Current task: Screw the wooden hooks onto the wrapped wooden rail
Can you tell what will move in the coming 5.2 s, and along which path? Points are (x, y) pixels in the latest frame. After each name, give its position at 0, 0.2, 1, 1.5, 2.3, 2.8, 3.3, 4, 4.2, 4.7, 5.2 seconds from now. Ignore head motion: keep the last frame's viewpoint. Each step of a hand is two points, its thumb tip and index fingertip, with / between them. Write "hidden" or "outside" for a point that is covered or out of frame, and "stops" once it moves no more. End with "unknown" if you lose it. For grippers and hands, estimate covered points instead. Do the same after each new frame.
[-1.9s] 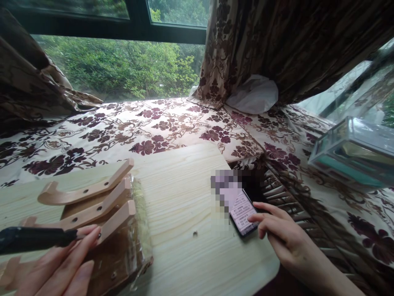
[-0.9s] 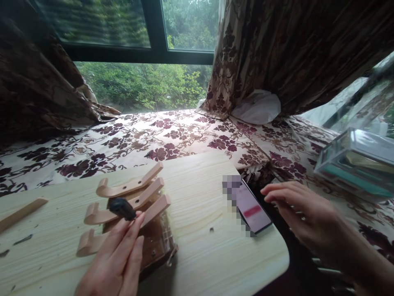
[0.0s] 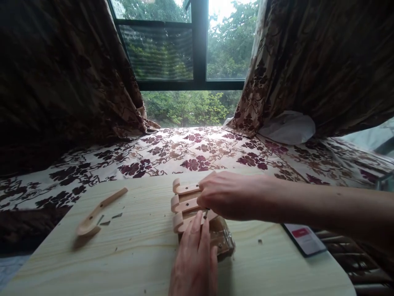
black-handled screwdriver: (206, 209) (205, 211) (204, 210) (204, 211) (204, 210) (205, 207) (202, 204) (204, 200) (203, 204) (203, 212) (203, 213)
left hand: (208, 244)/(208, 219) (206, 253)/(208, 228) (215, 245)/(210, 220) (217, 246)/(210, 220) (215, 242)/(209, 218) (212, 241)/(210, 218) stops
right hand: (213, 203)/(218, 212) (208, 201)/(214, 210) (210, 202)/(212, 212) (210, 202)/(214, 211) (209, 200)/(215, 207) (207, 195)/(214, 200) (203, 193)/(204, 197) (207, 195)/(210, 194) (205, 193)/(208, 198) (205, 198)/(209, 205) (199, 200)/(209, 205)

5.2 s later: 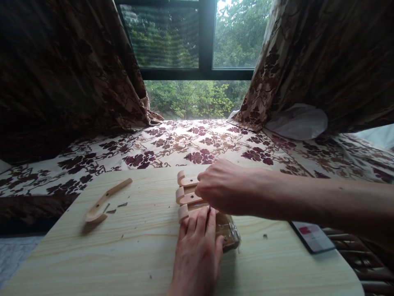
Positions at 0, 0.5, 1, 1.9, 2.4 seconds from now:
black-handled screwdriver: (209, 206) (209, 204) (210, 204) (222, 220) (227, 220)
left hand: (217, 232)/(215, 210) (215, 232)/(215, 211) (215, 232)/(215, 210) (197, 242)/(204, 227) (211, 242)/(220, 233)
right hand: (206, 193)/(216, 199) (207, 194)/(216, 198) (206, 195)/(215, 199) (231, 224)/(219, 216) (228, 220)/(228, 193)

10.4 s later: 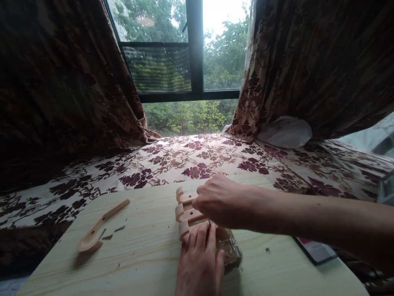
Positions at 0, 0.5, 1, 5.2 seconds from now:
right hand: (205, 208)/(212, 213) (208, 207)/(212, 213) (207, 215)/(213, 219) (208, 218)/(211, 218)

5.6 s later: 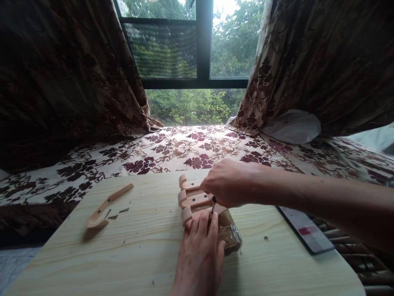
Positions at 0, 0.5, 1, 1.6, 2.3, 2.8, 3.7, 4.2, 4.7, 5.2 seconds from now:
black-handled screwdriver: (214, 201) (213, 205) (213, 208) (214, 208) (215, 194) (218, 190) (210, 189) (213, 188) (216, 193) (215, 191)

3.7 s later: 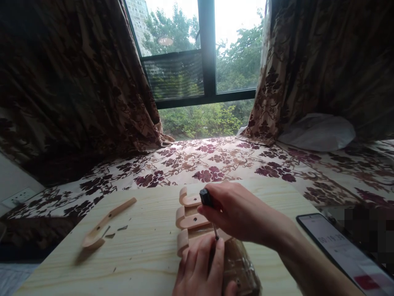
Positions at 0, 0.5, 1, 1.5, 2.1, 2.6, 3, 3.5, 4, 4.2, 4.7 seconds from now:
black-handled screwdriver: (209, 206) (213, 205) (215, 212) (215, 209) (214, 208) (214, 211) (215, 208) (214, 211) (209, 210) (213, 209) (215, 206)
right hand: (203, 207)/(216, 209) (209, 210)/(211, 205) (211, 219)/(213, 219) (210, 211)/(219, 213) (210, 214)/(217, 213) (211, 217)/(217, 217) (209, 211)/(218, 212) (210, 215)/(216, 216) (207, 216)/(216, 216) (208, 212)/(219, 210) (207, 209)/(215, 207)

